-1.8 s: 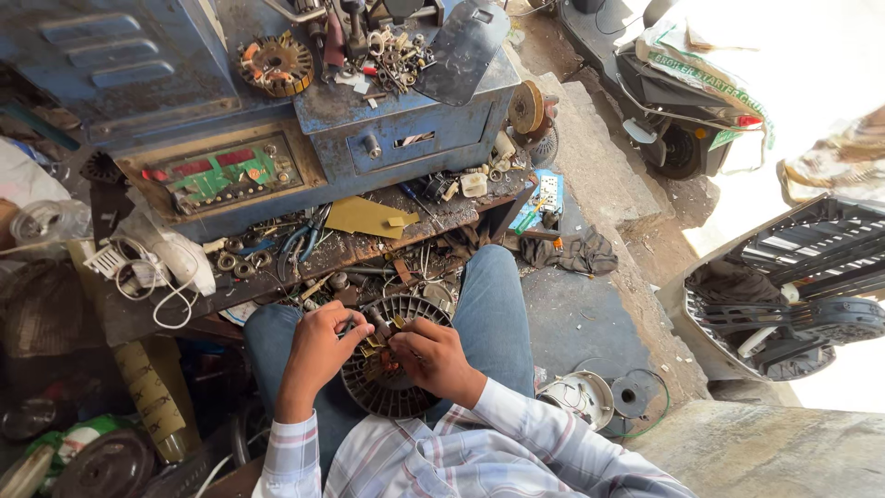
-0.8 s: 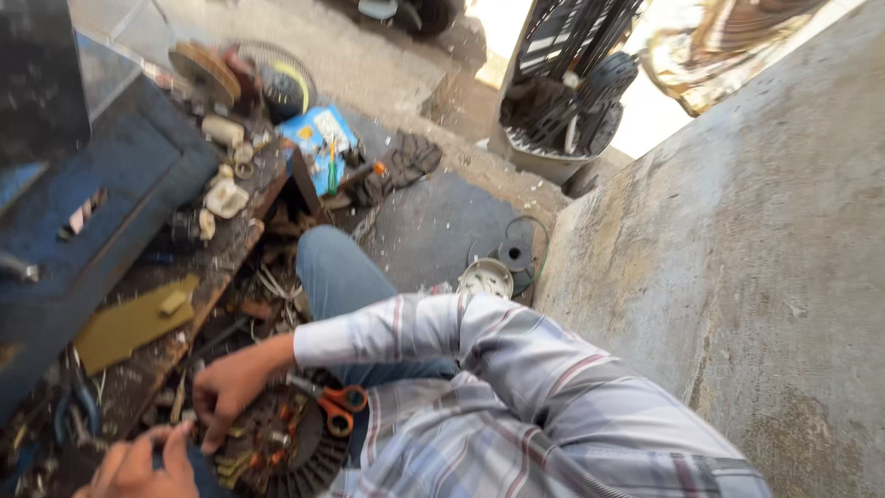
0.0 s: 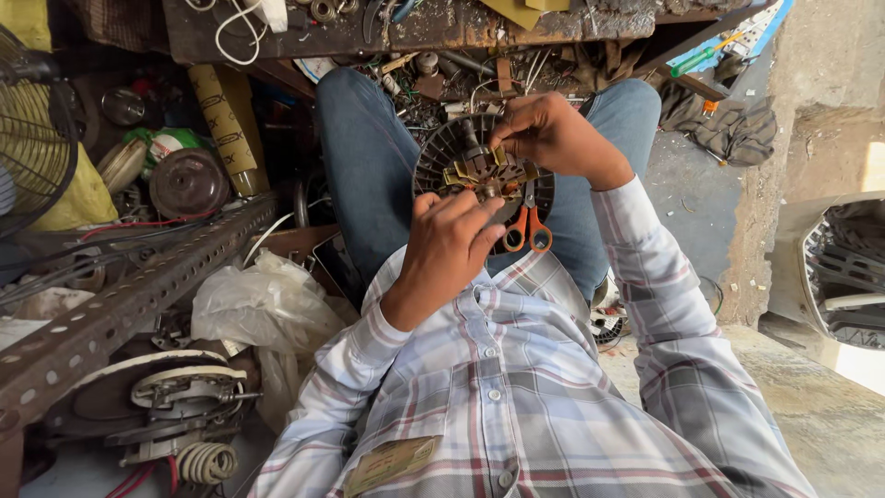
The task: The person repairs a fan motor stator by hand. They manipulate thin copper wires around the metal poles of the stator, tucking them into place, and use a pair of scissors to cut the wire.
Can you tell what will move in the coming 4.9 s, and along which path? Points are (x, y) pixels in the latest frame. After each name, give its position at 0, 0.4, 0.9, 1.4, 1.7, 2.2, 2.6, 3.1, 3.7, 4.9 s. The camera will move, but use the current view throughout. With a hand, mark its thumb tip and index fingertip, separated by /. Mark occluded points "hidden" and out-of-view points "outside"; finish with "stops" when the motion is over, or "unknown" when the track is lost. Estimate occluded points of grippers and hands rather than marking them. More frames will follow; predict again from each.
thin copper wire: (492, 173) (499, 167) (507, 171) (513, 200) (511, 179) (402, 166) (429, 171) (466, 177) (473, 155) hidden
left hand: (504, 228)/(502, 200) (508, 200)/(512, 192) (533, 245)/(549, 212) (507, 260)/(528, 244) (545, 256)/(556, 221) (513, 282)/(536, 271) (465, 203)/(453, 203) (460, 168)/(437, 154) (465, 129)/(441, 126) (462, 176)/(447, 180)
right hand: (501, 147)/(492, 141) (496, 143)/(492, 140) (495, 133)/(493, 134) (500, 145)/(497, 145) (496, 136)/(496, 139) (517, 138)/(519, 135) (497, 231)/(496, 199) (491, 229)/(492, 194) (492, 226)/(496, 191) (494, 234)/(489, 192)

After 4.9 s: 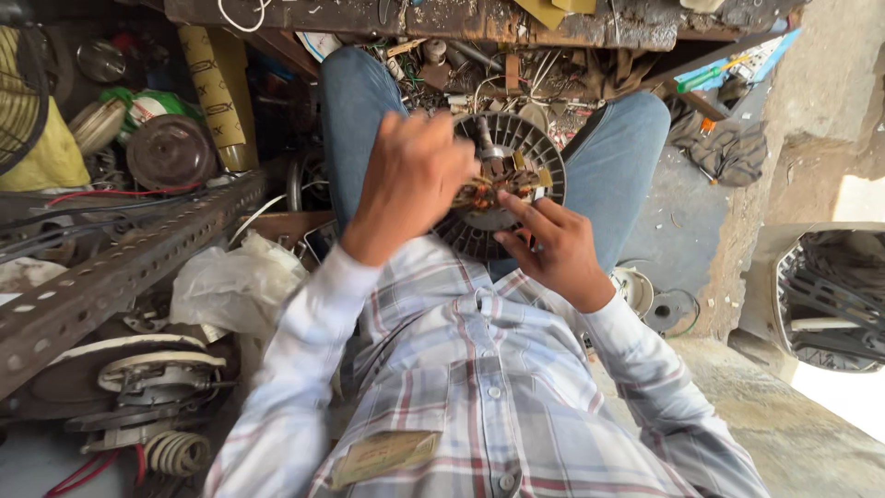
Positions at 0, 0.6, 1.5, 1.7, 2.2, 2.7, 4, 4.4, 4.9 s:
thin copper wire: hidden (482, 126) (474, 137) (473, 140) hidden hidden hidden (394, 149) (490, 127)
fan motor stator with copper windings: (498, 181) (491, 181) (494, 178) (488, 179) (513, 184) (494, 186) (514, 171) (492, 170) (489, 172)
left hand: (475, 174)/(460, 177) (484, 95)/(466, 96) (472, 156)/(452, 162) (462, 93)/(452, 89) (513, 155)/(503, 167) (470, 182)/(456, 187) (511, 167)/(503, 179) (486, 242)/(472, 240) (502, 90)/(487, 81)
right hand: (498, 235)/(500, 192) (525, 171)/(536, 171) (497, 231)/(494, 186) (495, 235)/(494, 190) (498, 138)/(488, 129) (501, 229)/(498, 191) (503, 135)/(493, 130) (509, 198)/(507, 173) (532, 167)/(540, 175)

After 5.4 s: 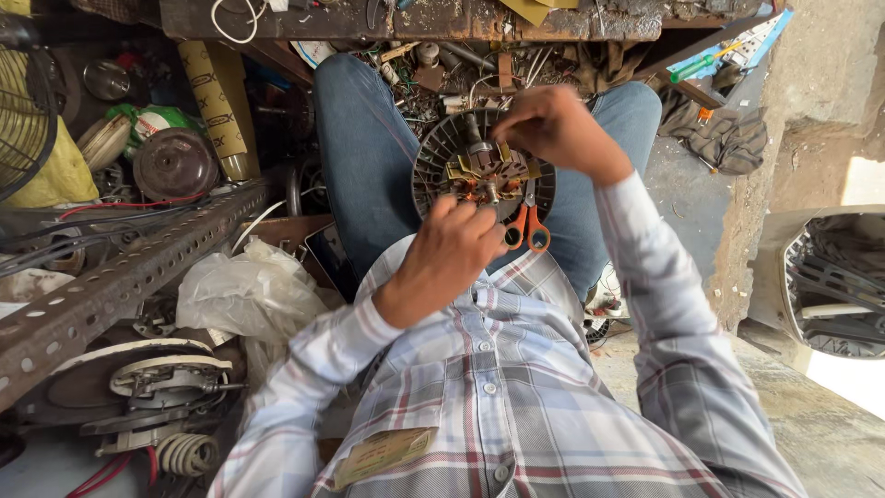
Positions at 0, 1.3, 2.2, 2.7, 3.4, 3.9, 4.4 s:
thin copper wire: (498, 180) (379, 158) hidden hidden hidden hidden hidden
fan motor stator with copper windings: (485, 172) (485, 172) (508, 173) (478, 175) (510, 170) (478, 172) (489, 176)
left hand: (499, 241)/(490, 235) (482, 245)/(471, 239) (500, 182)/(490, 189) (453, 144)/(440, 154) (501, 182)/(494, 189) (462, 156)/(443, 159) (511, 85)/(497, 86)
right hand: (505, 136)/(503, 127) (503, 162)/(494, 150) (491, 147)/(483, 140) (484, 222)/(481, 180) (495, 142)/(487, 134) (485, 225)/(482, 182) (490, 120)/(494, 113)

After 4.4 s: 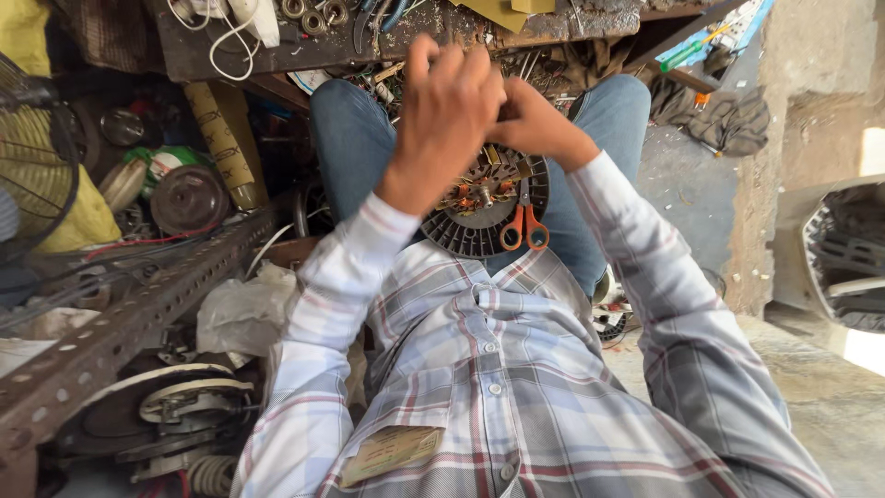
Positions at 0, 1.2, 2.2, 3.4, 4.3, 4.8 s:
thin copper wire: hidden (450, 157) (392, 200) (488, 114) (391, 143) (502, 154)
fan motor stator with copper windings: (484, 183) (474, 182) (471, 179) (480, 180) (473, 166) (472, 163)
left hand: (494, 94)/(480, 96) (437, 137)/(410, 126) (491, 273)/(482, 259) (487, 62)/(477, 67) (505, 207)/(496, 200) (513, 216)/(504, 173)
right hand: (479, 129)/(482, 122) (482, 233)/(474, 204) (496, 153)/(493, 155) (487, 130)/(487, 124) (506, 196)/(498, 173) (499, 126)/(501, 117)

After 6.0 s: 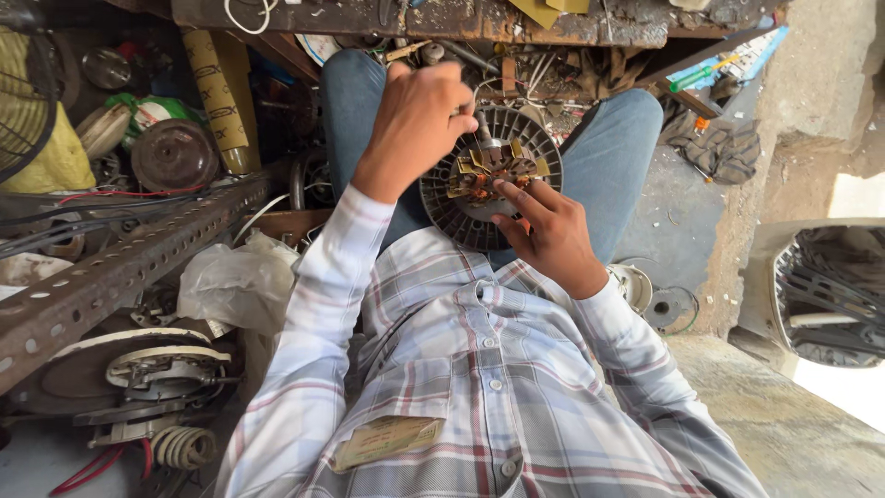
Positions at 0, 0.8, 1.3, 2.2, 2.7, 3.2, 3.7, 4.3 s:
thin copper wire: (481, 147) (397, 156) (473, 154) (399, 161) (471, 128) (504, 139) hidden hidden
fan motor stator with copper windings: (492, 169) (487, 169) (488, 171) (489, 163) (489, 166) (511, 163) (487, 174) (493, 172)
left hand: (482, 122)/(461, 121) (497, 249)/(486, 244) (473, 123)/(455, 125) (500, 245)/(485, 240) (473, 97)/(457, 96) (516, 176)/(505, 181) (473, 160)/(453, 164) (514, 76)/(505, 84)
right hand: (497, 221)/(499, 185) (524, 125)/(522, 115) (488, 226)/(490, 185) (516, 152)/(516, 125) (500, 202)/(514, 182) (504, 130)/(495, 122) (497, 207)/(487, 181) (498, 111)/(495, 99)

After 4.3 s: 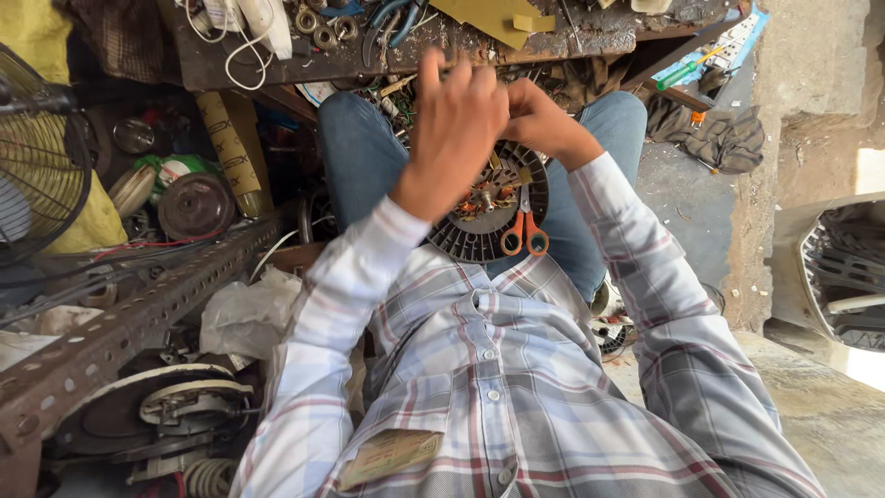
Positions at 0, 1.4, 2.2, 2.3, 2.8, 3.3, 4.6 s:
thin copper wire: hidden hidden (389, 170) (406, 162) (482, 127) (384, 160) (397, 193)
fan motor stator with copper windings: (489, 190) (488, 190) (473, 176) (478, 180) stops
left hand: (495, 100)/(488, 107) (487, 105)/(476, 116) (473, 242)/(462, 241) (462, 199)/(445, 205) (486, 94)/(473, 95) (489, 238)/(483, 236) (490, 243)/(482, 236)
right hand: (487, 133)/(484, 122) (488, 132)/(481, 127) (488, 215)/(482, 187) (483, 231)/(477, 195) (492, 140)/(496, 138) (496, 144)/(491, 138) (497, 150)/(495, 143)

